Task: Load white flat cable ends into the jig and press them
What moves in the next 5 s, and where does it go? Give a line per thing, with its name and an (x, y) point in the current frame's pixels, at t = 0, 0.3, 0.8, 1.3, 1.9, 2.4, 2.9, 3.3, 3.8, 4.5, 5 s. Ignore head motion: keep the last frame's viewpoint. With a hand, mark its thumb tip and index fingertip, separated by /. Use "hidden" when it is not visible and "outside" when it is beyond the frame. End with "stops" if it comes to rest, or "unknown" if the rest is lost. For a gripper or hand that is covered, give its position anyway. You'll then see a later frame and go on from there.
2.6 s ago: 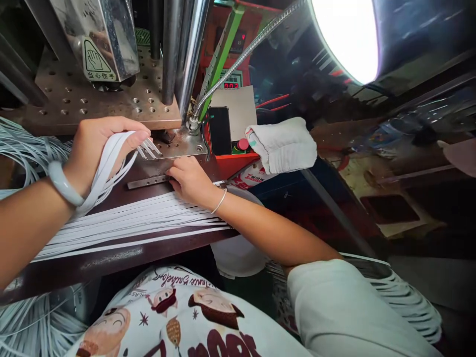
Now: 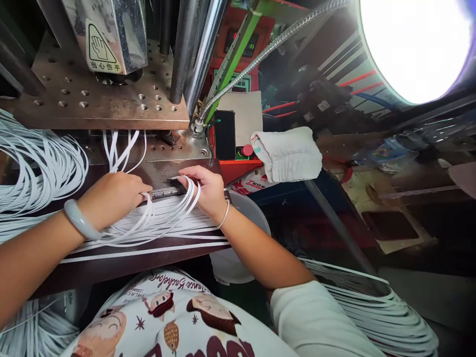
small bunch of white flat cables: (160, 218) (163, 217) (163, 218) (163, 218) (141, 208) (135, 206) (127, 199) (178, 184) (127, 213) (121, 180) (149, 204)
slotted metal jig bar: (164, 191) (166, 185) (165, 186) (177, 184) (156, 180) (154, 179) (154, 179) (154, 179) (154, 179) (154, 179) (159, 185)
left hand: (141, 193)/(148, 196) (140, 189)/(142, 195) (144, 190)/(144, 190) (158, 186)/(169, 185) (137, 188)/(138, 187) (117, 211)/(117, 201) (126, 206)/(109, 211) (186, 198)/(170, 203) (168, 188)/(168, 189) (152, 164)/(153, 157) (139, 176)/(154, 175)
right hand: (175, 179)/(176, 177) (176, 180)/(175, 178) (176, 180)/(174, 179) (201, 181)/(195, 184) (173, 175)/(176, 177) (202, 207)/(198, 202) (210, 213)/(211, 201) (204, 200)/(193, 179) (146, 174)/(137, 153) (149, 174)/(158, 183) (170, 176)/(161, 175)

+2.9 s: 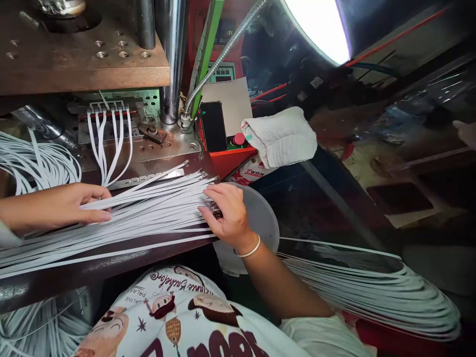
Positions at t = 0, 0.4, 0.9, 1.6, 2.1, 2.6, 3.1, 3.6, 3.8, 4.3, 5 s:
small bunch of white flat cables: (119, 200) (162, 181) (117, 213) (111, 183) (138, 204) (145, 220) (152, 222) (148, 221) stops
slotted metal jig bar: (147, 179) (147, 179) (147, 179) (147, 179) (152, 185) (156, 190) (155, 189) (155, 188) (155, 189) (162, 186) (153, 189)
left hand: (117, 207)/(104, 214) (172, 193)/(159, 200) (149, 185)/(155, 186) (138, 164)/(140, 158) (129, 177)/(143, 175) (135, 182)/(150, 186) (138, 189)/(154, 190) (129, 182)/(143, 186) (130, 182)/(142, 187) (137, 194)/(149, 201) (121, 177)/(134, 179)
right hand: (201, 206)/(200, 194) (187, 193)/(175, 173) (134, 175)/(124, 156) (140, 175)/(150, 183) (158, 174)/(151, 174) (162, 185)/(154, 189) (165, 189)/(155, 191) (166, 184)/(165, 192) (168, 185)/(163, 192) (194, 184)/(196, 189) (177, 177)/(172, 184)

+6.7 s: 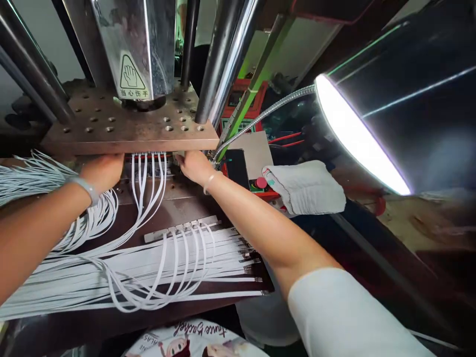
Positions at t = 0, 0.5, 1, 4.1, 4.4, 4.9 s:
small bunch of white flat cables: (147, 198) (182, 221) (164, 212) hidden hidden hidden
slotted metal jig bar: (149, 157) (163, 190) hidden (185, 192) stops
left hand: (125, 162)/(130, 151) (146, 196)/(143, 193) (180, 235)/(186, 207) unknown
right hand: (175, 157)/(171, 155) (174, 182)/(174, 189) (175, 185)/(143, 183) (229, 291)/(218, 284) (227, 284)/(216, 276) (227, 291)/(215, 283)

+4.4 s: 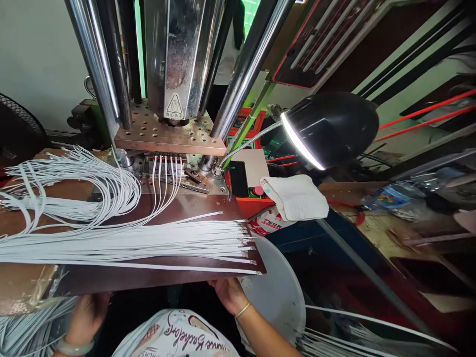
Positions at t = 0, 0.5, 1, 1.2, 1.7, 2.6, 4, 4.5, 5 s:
large bundle of white cables: (97, 183) (97, 183) (97, 183) (97, 183) (106, 186) (21, 134) hidden (79, 297) (127, 265)
left hand: (103, 270)/(99, 259) (97, 276)/(111, 267) (75, 324)/(87, 309) (6, 257)/(7, 229) (24, 259)/(23, 236) outside unknown
right hand: (227, 268)/(217, 266) (228, 272)/(216, 272) (68, 283)/(64, 275) outside/(20, 234) (109, 263)/(130, 235) outside (132, 221)/(142, 220) outside (37, 335)/(80, 275)

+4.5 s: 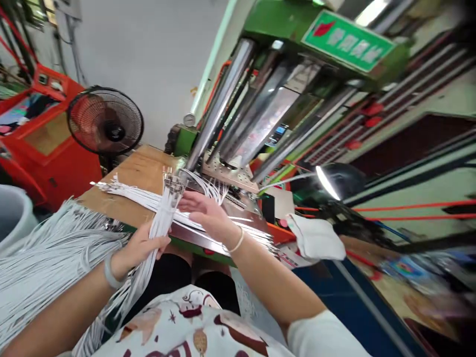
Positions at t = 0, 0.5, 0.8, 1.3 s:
large bundle of white cables: (156, 238) (188, 232) (196, 235) (196, 224)
left hand: (175, 241)/(168, 236) (207, 242)/(196, 241) (207, 250)/(205, 245) (205, 243)/(202, 238)
right hand: (186, 212)/(179, 199) (205, 217)/(207, 207) (204, 226)/(205, 227) (201, 242)/(198, 231)

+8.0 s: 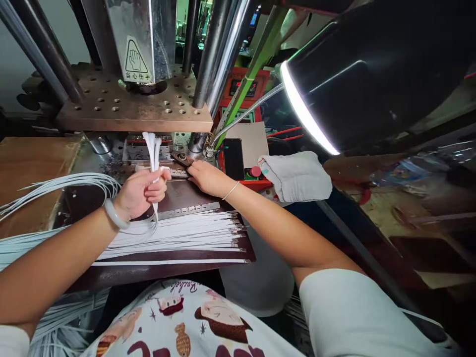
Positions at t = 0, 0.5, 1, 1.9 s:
small bunch of white flat cables: (154, 183) (83, 151) (113, 188) (113, 188)
slotted metal jig bar: (190, 209) (190, 209) (164, 195) (170, 182)
left hand: (166, 163)/(167, 174) (97, 134)/(94, 158) (146, 266)/(160, 235) unknown
right hand: (188, 178)/(187, 176) (193, 174)/(192, 173) (185, 190)/(182, 188) (210, 201)/(209, 206)

